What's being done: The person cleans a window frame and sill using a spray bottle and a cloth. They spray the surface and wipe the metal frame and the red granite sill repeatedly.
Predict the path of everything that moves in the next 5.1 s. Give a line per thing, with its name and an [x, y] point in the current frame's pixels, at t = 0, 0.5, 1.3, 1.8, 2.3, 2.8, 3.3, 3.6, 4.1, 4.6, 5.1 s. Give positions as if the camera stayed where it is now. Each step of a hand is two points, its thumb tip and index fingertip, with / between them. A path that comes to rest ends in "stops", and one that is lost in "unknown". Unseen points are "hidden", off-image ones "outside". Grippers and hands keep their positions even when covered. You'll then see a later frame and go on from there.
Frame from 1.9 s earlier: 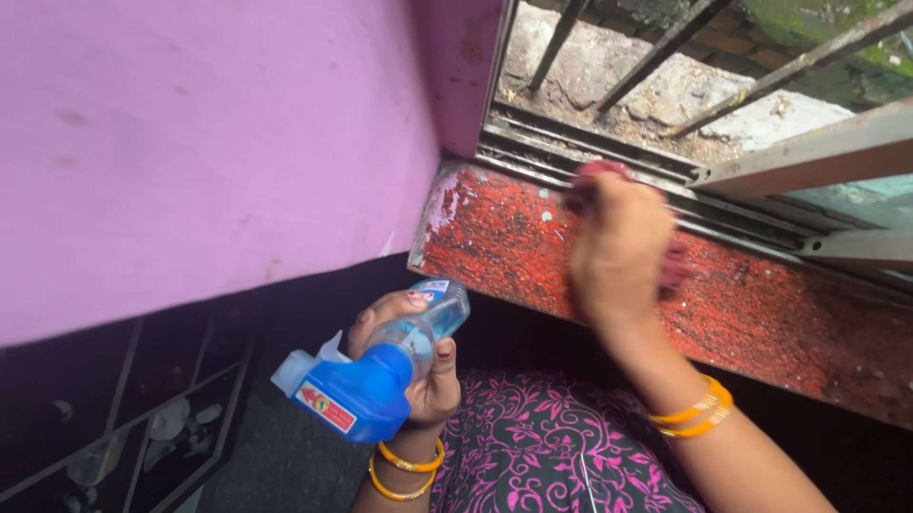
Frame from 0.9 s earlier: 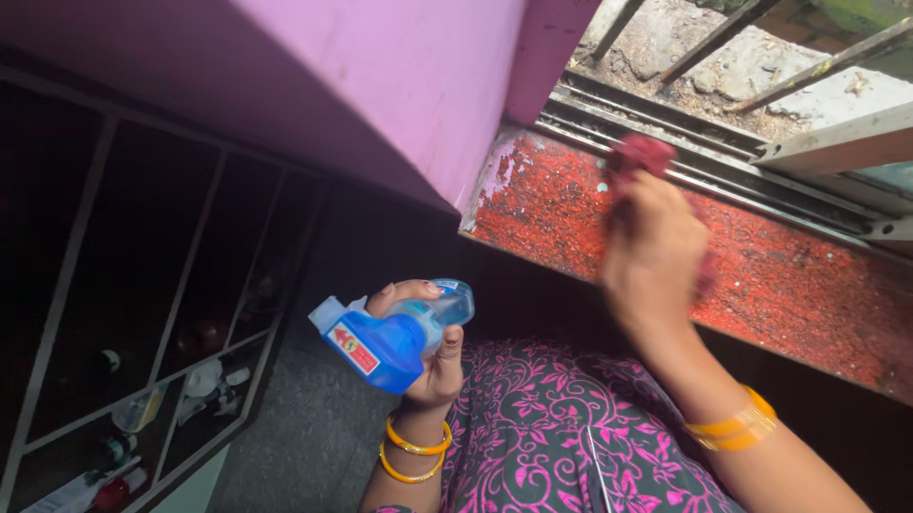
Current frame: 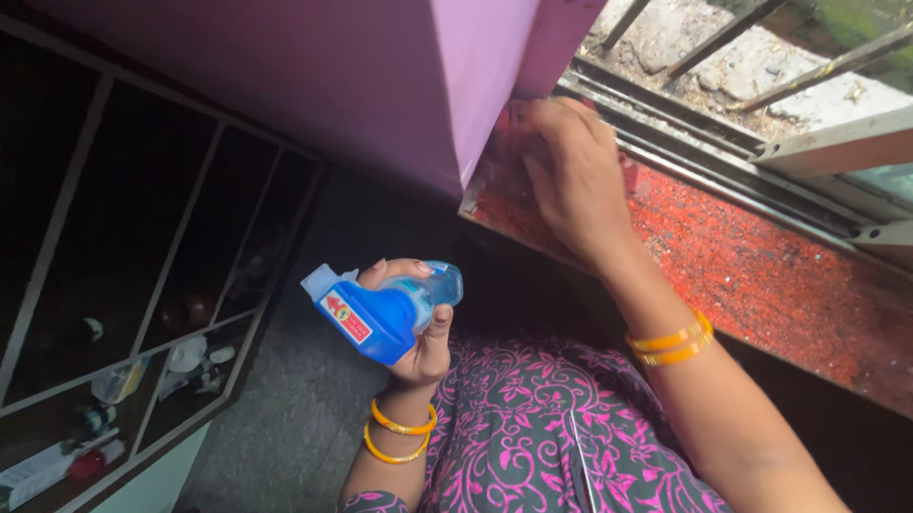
blue spray bottle: [395, 308] [405, 308] [578, 227] [722, 207] [877, 306] outside outside outside [743, 224] stops
maroon cloth: [549, 147] [548, 187] outside [796, 252] outside outside outside outside outside outside outside
left hand: [445, 307]/[379, 262] [474, 311]/[402, 253] [680, 245]/[627, 189] [820, 239]/[772, 183] outside outside outside outside [839, 257]/[788, 179] outside outside
right hand: [525, 168]/[523, 140] [502, 208]/[496, 171] outside [793, 286]/[788, 255] outside outside outside outside outside outside outside

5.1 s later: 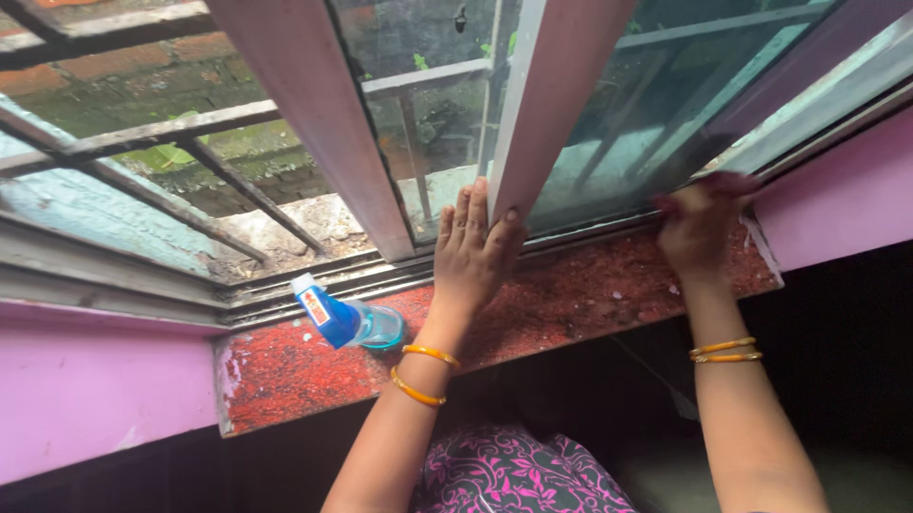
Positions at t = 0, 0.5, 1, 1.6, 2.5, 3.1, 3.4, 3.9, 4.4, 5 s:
maroon cloth: [709, 192] [577, 231] [746, 21] [582, 217] [564, 228] [654, 216] [585, 219] [864, 117] [895, 17] [781, 170]
right hand: [668, 194]/[673, 190] [558, 230]/[578, 217] [680, 72]/[736, 55] [542, 238]/[531, 237] [537, 231]/[555, 223] [657, 207]/[691, 199] [580, 211]/[596, 208] [864, 103]/outside [787, 58]/[821, 51] [776, 169]/[814, 166]

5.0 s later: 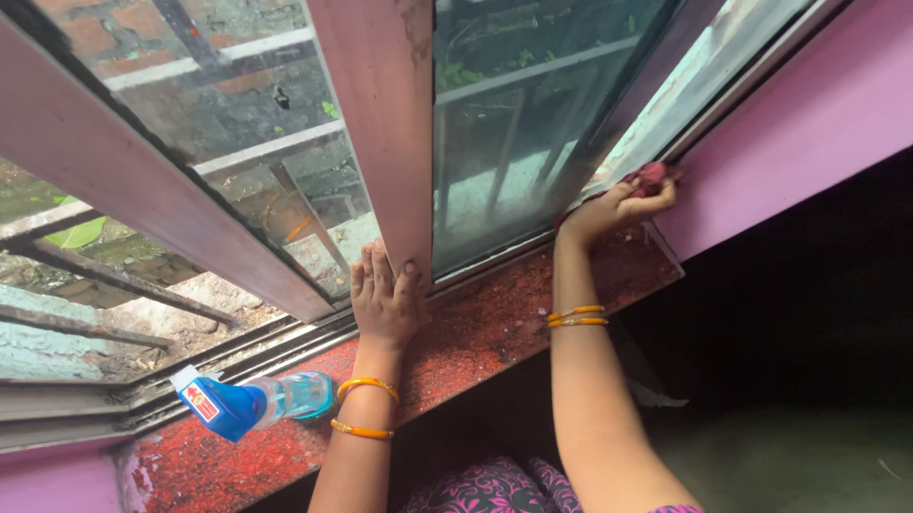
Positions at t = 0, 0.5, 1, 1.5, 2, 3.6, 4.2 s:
maroon cloth: [645, 180] [740, 72] [690, 132] [654, 173] [544, 218] hidden [407, 267]
right hand: [641, 179]/[669, 172] [726, 81]/[767, 72] unknown

